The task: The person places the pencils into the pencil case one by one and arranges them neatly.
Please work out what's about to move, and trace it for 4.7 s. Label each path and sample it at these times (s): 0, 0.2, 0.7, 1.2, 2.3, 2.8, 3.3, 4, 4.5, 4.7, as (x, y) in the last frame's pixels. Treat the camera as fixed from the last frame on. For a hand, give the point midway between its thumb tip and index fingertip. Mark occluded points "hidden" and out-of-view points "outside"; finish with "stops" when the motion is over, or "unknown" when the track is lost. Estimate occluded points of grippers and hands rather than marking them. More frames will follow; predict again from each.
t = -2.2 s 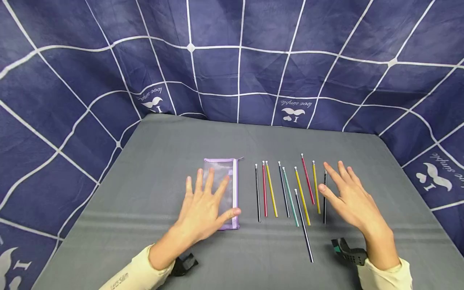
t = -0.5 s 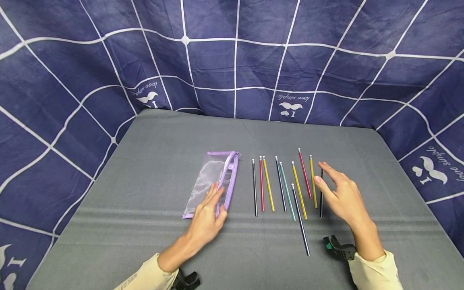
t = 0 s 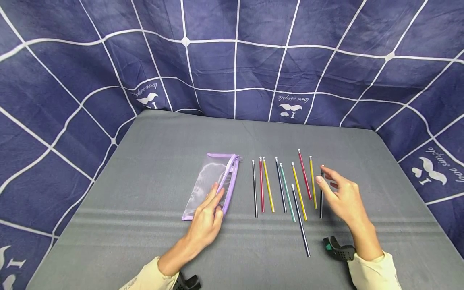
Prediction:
black pencil: (322, 191) (322, 191) (322, 191) (322, 191) (321, 191) (322, 191) (322, 191) (316, 187) (308, 187) (304, 188)
right hand: (321, 174) (321, 174) (325, 175) (328, 180) (321, 190) (323, 190) (324, 190) (317, 188) (307, 187) (304, 188)

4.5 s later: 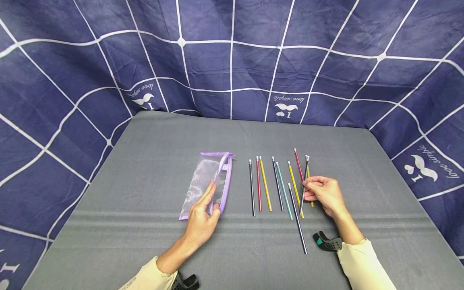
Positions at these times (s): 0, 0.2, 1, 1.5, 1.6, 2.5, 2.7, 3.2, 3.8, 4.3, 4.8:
black pencil: (304, 185) (301, 186) (287, 187) (278, 186) (277, 186) (266, 188) (262, 190) (248, 193) (238, 185) (230, 185) (221, 185)
right hand: (303, 186) (300, 186) (286, 187) (277, 186) (277, 186) (264, 187) (260, 190) (245, 191) (234, 184) (226, 184) (217, 187)

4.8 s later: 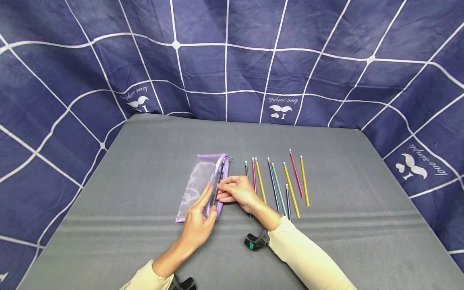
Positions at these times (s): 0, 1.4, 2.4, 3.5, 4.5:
black pencil: (218, 186) (204, 184) stops
right hand: (213, 188) (231, 181) (256, 176) (292, 166) (304, 173)

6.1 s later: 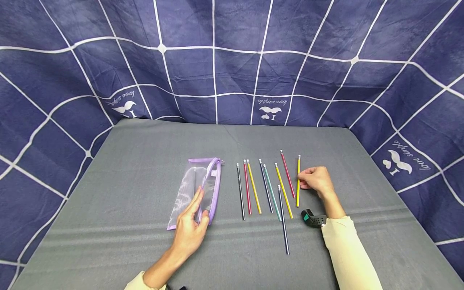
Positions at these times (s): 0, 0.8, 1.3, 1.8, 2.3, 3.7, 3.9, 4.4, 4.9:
yellow pencil: (299, 181) (289, 176) (281, 175) (273, 177) (263, 178) (235, 183) (231, 184) (221, 184) (216, 186)
right hand: (299, 178) (290, 173) (283, 173) (275, 174) (264, 176) (234, 180) (230, 181) (219, 183) (211, 188)

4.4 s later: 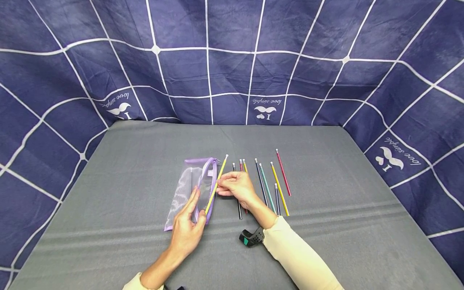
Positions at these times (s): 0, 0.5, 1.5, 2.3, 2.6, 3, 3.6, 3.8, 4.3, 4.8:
yellow pencil: (217, 184) (212, 186) (191, 185) stops
right hand: (214, 183) (207, 188) (229, 180) (262, 165) (272, 162) (282, 164) (283, 172) stops

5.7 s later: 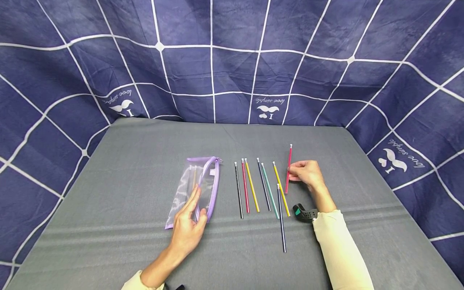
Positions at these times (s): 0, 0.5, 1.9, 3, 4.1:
red pencil: (289, 169) (284, 168) (269, 171) (255, 174) (243, 177)
right hand: (288, 171) (284, 169) (268, 172) (253, 175) (241, 179)

